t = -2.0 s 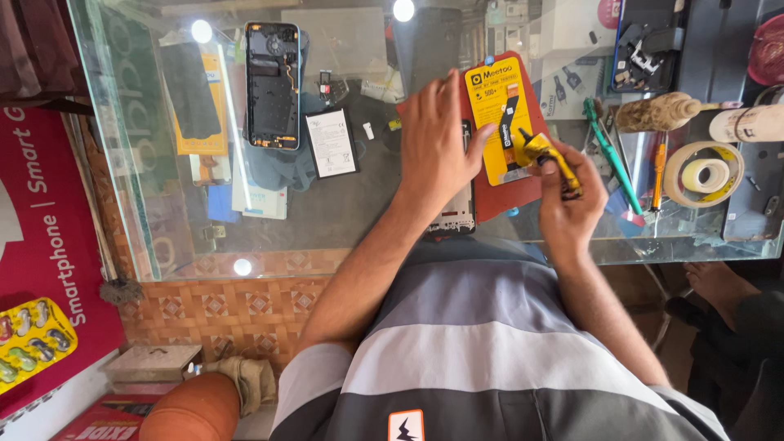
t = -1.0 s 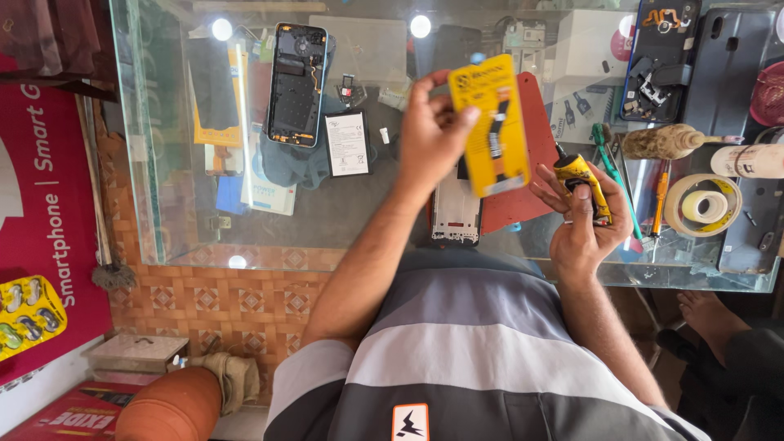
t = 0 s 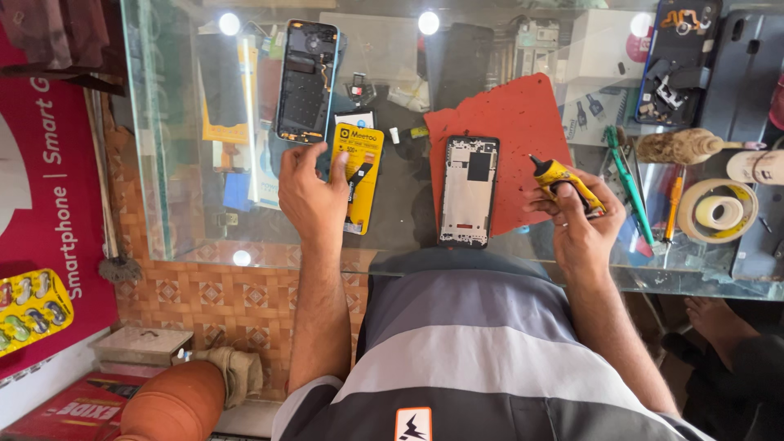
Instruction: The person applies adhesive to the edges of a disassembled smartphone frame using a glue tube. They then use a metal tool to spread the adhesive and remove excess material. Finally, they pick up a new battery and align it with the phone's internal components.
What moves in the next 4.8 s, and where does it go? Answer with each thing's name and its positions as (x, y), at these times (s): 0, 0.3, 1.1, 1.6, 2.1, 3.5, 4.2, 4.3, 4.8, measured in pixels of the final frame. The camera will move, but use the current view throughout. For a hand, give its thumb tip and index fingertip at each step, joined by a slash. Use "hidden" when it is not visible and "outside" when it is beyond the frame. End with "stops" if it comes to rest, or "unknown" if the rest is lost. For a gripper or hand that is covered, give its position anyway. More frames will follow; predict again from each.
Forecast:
yellow glue tube: (568, 186) (559, 184) (520, 169) stops
left hand: (344, 154)/(325, 146) (462, 173)/(422, 127) (481, 156)/(481, 133) stops
right hand: (566, 186)/(561, 170) (553, 186)/(553, 159) (525, 170)/(525, 141) stops

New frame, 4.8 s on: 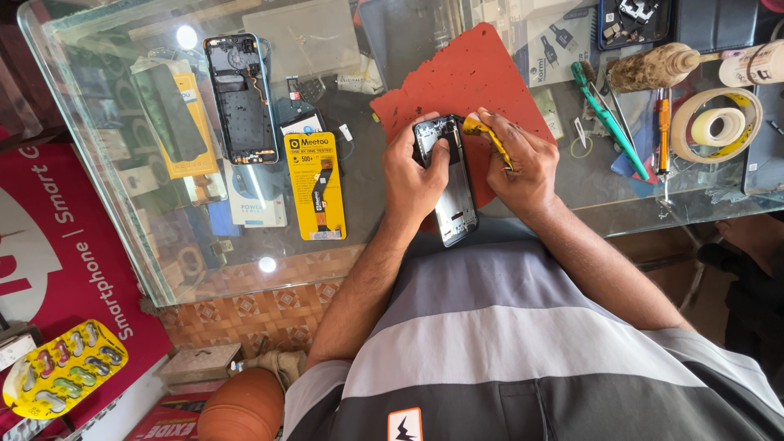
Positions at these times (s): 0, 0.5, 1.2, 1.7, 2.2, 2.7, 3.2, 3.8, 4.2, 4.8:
yellow glue tube: (490, 138) (491, 139) (494, 139) (516, 131) (525, 133) stops
small metal blade: (581, 132) (581, 132) (581, 132) (581, 132) (581, 132) (581, 132) (581, 132) (581, 132) (581, 132) (602, 185)
left hand: (442, 142)/(437, 116) (442, 143)/(437, 117) (441, 140)/(436, 115) (436, 143)/(426, 98) (434, 147)/(433, 105) (434, 150)/(432, 109) (433, 148)/(431, 110) (431, 147)/(427, 110) (434, 147)/(432, 110) (440, 149)/(442, 110)
right hand: (498, 141)/(485, 111) (499, 140)/(485, 110) (500, 138)/(488, 112) (509, 130)/(504, 110) (532, 127)/(532, 113) (591, 137)/(600, 140) (579, 136)/(602, 138) (579, 141)/(575, 132) (588, 167)/(588, 143) (596, 233)/(583, 194)

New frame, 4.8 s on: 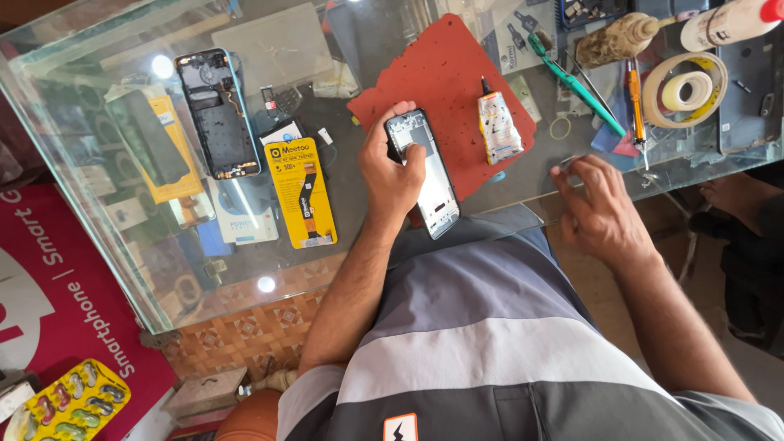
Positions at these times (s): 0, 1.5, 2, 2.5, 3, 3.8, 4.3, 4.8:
small metal blade: (568, 160) (426, 117) stops
right hand: (573, 209)/(554, 172) (433, 120)/(441, 118) (432, 118)/(440, 116) (429, 118)/(439, 116) (431, 118)/(441, 116) stops

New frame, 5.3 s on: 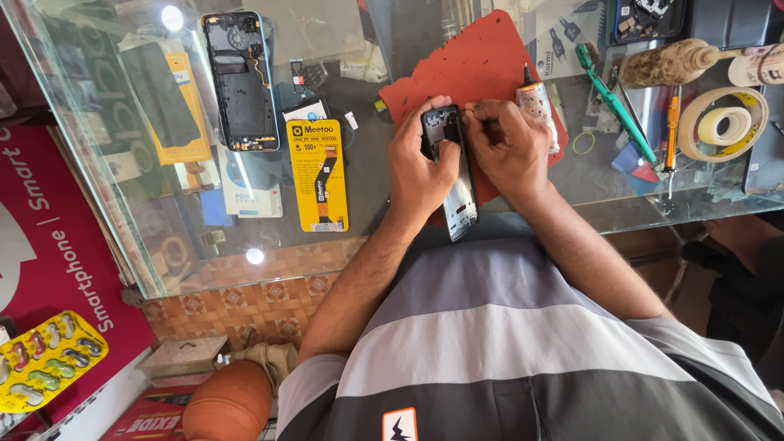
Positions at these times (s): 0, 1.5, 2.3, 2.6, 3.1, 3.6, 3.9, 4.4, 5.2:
silver and black phone frame: (451, 173) (450, 174) (449, 171) (451, 174) (449, 172) (450, 172) (449, 171) (458, 189) (481, 186)
small metal blade: (467, 113) (466, 117) (464, 111) (466, 115) (465, 115) (464, 113) (466, 115) (482, 122) (507, 135)
left hand: (444, 140)/(442, 100) (446, 140)/(441, 101) (445, 137)/(441, 100) (445, 139)/(442, 101) (443, 139)/(441, 100) (444, 137)/(441, 100) (443, 139)/(440, 101) (448, 173)/(449, 121) (479, 195)/(490, 143)
right hand: (470, 115)/(480, 116) (474, 123)/(484, 120) (469, 114)/(479, 115) (470, 120)/(480, 119) (469, 119)/(479, 121) (469, 118)/(480, 117) (471, 116)/(484, 116) (507, 138)/(509, 125) (508, 142)/(523, 152)

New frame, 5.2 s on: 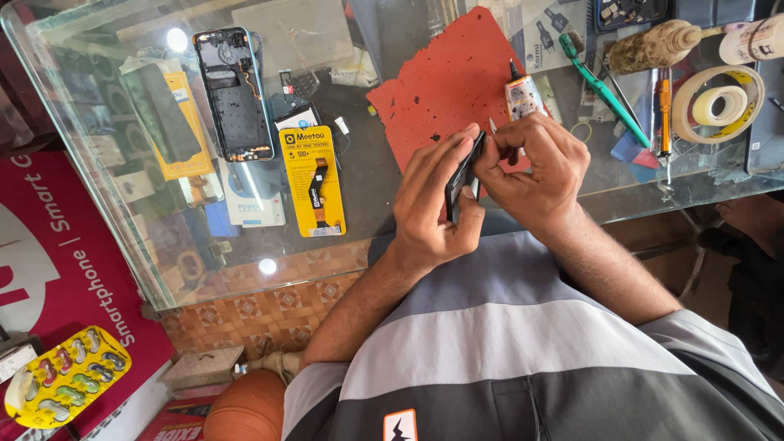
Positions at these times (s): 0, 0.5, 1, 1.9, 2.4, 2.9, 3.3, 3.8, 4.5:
silver and black phone frame: (462, 181) (458, 190) (449, 177) stops
metal tweezers: (620, 94) (620, 94) (626, 94) (495, 165) (476, 155) stops
left hand: (462, 190)/(466, 138) (443, 177)/(441, 123) (435, 147)/(437, 108) (433, 150)/(431, 115) stops
right hand: (490, 136)/(505, 145) (537, 122)/(531, 138) (644, 119)/(644, 108) (500, 180)/(496, 148) (477, 157)/(479, 146) (473, 152)/(468, 144) (475, 161)/(476, 151) (476, 157)/(480, 150) (472, 153)/(474, 146)

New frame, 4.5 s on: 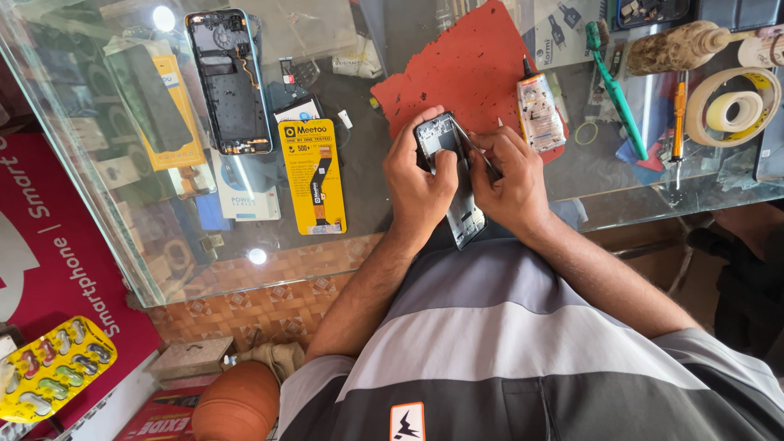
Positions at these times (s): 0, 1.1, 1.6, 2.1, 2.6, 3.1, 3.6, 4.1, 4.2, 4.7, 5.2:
metal tweezers: (480, 156) (514, 149) (510, 148) (534, 113) (500, 144) (500, 152) (480, 165) (495, 158) (499, 150) (496, 158) (497, 151)
red rubber mat: (469, 94) (469, 94) (469, 96) (466, 117) (456, 142) stops
left hand: (440, 149)/(436, 109) (442, 133)/(438, 98) (441, 135)/(436, 99) stops
right hand: (476, 152)/(479, 144) (500, 136)/(504, 117) (489, 130)/(495, 114) (524, 88)/(532, 80) (482, 121)/(483, 121) (477, 128)/(482, 127) (464, 140)/(469, 132) (475, 134)/(482, 126) (478, 130)/(485, 116) (475, 140)/(473, 123) (476, 135)/(468, 121)

